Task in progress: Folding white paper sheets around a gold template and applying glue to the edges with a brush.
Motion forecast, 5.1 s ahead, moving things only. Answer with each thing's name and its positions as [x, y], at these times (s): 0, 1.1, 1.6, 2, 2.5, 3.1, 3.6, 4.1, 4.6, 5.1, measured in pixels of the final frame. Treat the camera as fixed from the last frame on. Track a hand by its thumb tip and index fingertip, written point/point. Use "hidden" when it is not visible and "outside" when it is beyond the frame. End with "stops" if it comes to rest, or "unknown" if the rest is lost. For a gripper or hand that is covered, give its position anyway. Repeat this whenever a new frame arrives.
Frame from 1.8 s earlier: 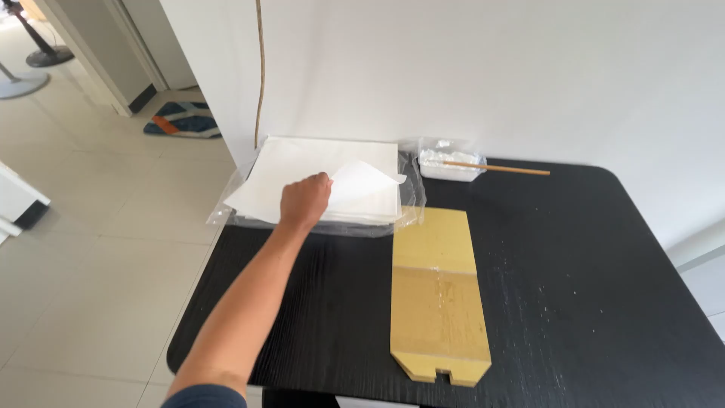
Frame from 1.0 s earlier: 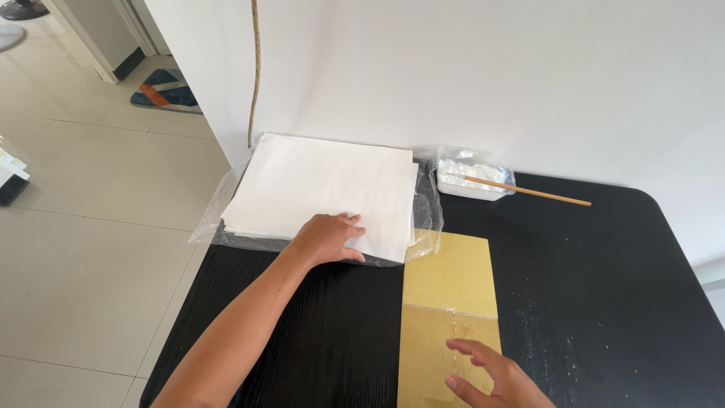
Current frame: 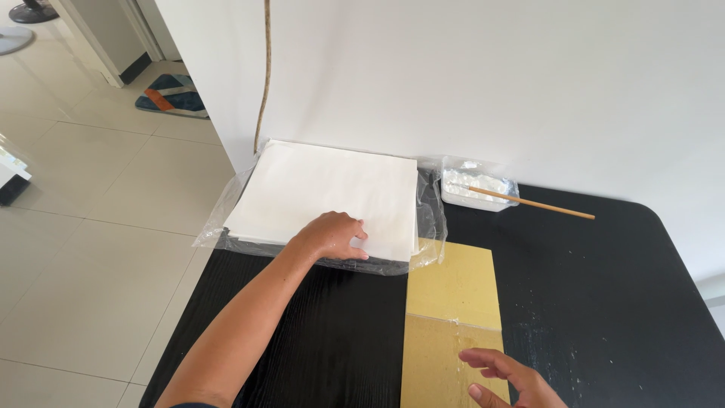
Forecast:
white paper sheet: [331, 197] [324, 189] [304, 154] [215, 306] [281, 404] outside outside outside outside outside
gold cardboard template: [453, 338] [453, 338] [453, 338] [453, 338] [450, 329] [457, 335] [429, 343] [435, 335] [439, 352] [411, 327]
left hand: [364, 258]/[363, 239] [364, 241]/[363, 242] [253, 176]/[256, 175] [275, 328]/[281, 321] outside outside/[333, 388] outside/[344, 380] outside/[342, 377] outside/[344, 386] outside/[346, 381]
right hand: [466, 378]/[461, 350] [406, 253]/[403, 256] [410, 247]/[409, 249] [429, 311]/[434, 295] outside outside outside outside outside outside

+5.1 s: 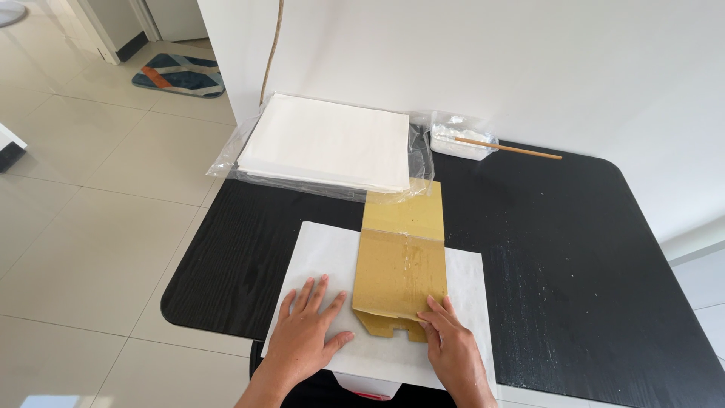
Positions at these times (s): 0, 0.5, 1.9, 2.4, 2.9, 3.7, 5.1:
white paper sheet: [357, 308] [357, 308] [366, 304] [375, 303] [371, 299] [379, 286] [379, 286]
gold cardboard template: [401, 255] [399, 254] [397, 255] [397, 255] [397, 255] [395, 255] [386, 252]
left hand: [351, 334]/[343, 293] [353, 331]/[344, 290] [278, 326]/[257, 345] [293, 272]/[281, 268] [301, 256]/[282, 252] [356, 312]/[359, 309] [336, 305]/[347, 303]
right hand: [426, 325]/[418, 317] [423, 327]/[415, 315] [419, 349]/[434, 327] unknown

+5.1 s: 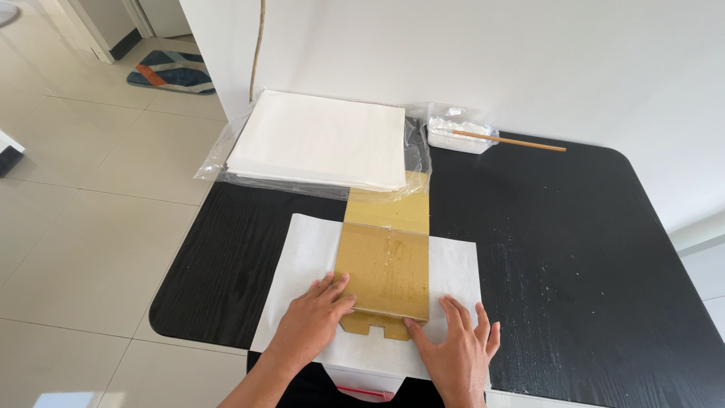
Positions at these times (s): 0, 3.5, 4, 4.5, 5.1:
white paper sheet: [368, 299] [368, 299] [389, 284] [397, 266] [393, 281]
gold cardboard template: [384, 252] [405, 217] stops
left hand: [334, 308]/[345, 305] [306, 279]/[263, 275] [327, 252]/[297, 262] [311, 249]/[293, 269] [330, 240]/[339, 251]

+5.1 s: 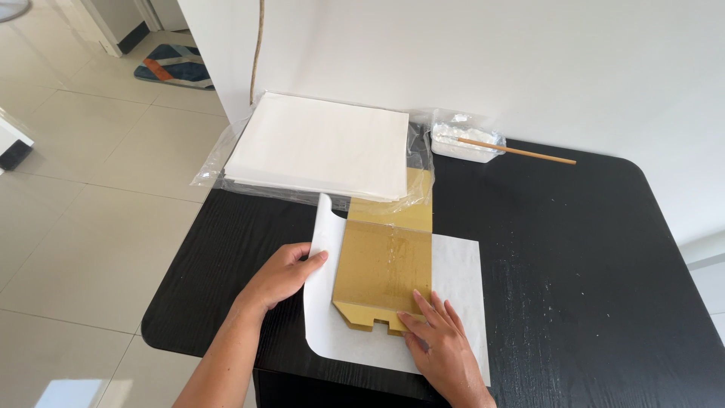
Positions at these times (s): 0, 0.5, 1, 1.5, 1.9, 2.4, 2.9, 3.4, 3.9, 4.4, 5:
left hand: [326, 253]/[336, 263] [355, 261]/[334, 237] [388, 290]/[359, 252] [388, 301]/[360, 259] [374, 282]/[365, 239] [380, 301]/[374, 231] [377, 303]/[370, 240] [374, 290]/[365, 236] [377, 308]/[369, 235] [390, 320]/[384, 241] [381, 339]/[376, 277]
right hand: [407, 333]/[399, 316] [412, 346]/[411, 315] [412, 339]/[411, 317] [412, 333]/[415, 310] [408, 338]/[414, 311] [406, 334]/[415, 312] [393, 327]/[405, 287] [413, 331]/[410, 308] [406, 339]/[406, 315] [392, 275]/[394, 242] [385, 272]/[394, 233]

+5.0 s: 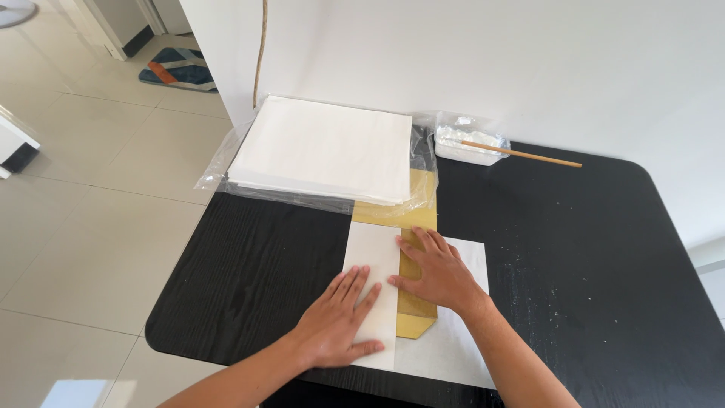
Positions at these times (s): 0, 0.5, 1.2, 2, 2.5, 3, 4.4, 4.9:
left hand: [386, 345]/[381, 282] outside/[373, 359] [375, 308]/[389, 251] [377, 320]/[400, 250] [390, 309]/[402, 253] [388, 321]/[414, 248] [397, 290]/[407, 251] [399, 310]/[406, 245]
right hand: [389, 277]/[398, 237] [392, 277]/[400, 239] [455, 264]/[471, 235] [443, 255]/[462, 215] [421, 252]/[434, 229] [409, 260]/[415, 241] [405, 307]/[406, 254] [420, 316]/[423, 280]

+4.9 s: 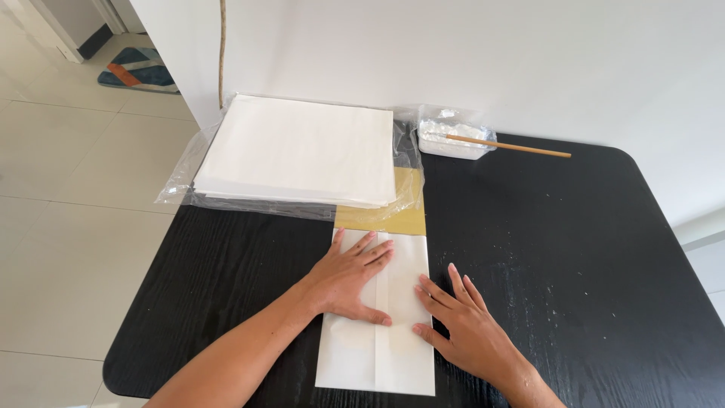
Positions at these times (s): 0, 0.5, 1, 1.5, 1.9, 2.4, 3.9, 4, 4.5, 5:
white paper sheet: [378, 308] [380, 309] [380, 309] [380, 309] [380, 309] [377, 308] [443, 286] stops
wooden glue brush: [505, 145] [505, 145] [505, 145] [505, 145] [505, 145] [505, 145] [512, 123] [507, 122] [489, 120] [503, 124]
left hand: [392, 325]/[395, 252] [388, 339]/[389, 243] [387, 339]/[390, 242] [386, 340]/[390, 242] [385, 340]/[391, 241] [392, 270]/[377, 216] [437, 273]/[436, 238] stops
right hand: [415, 328]/[415, 288] [415, 401]/[426, 326] [426, 294]/[419, 261] [421, 361]/[437, 277] [417, 399]/[441, 306] [430, 374]/[426, 365] [528, 121]/[516, 122] [521, 122]/[509, 122] [498, 112]/[488, 126] [514, 122]/[507, 126]

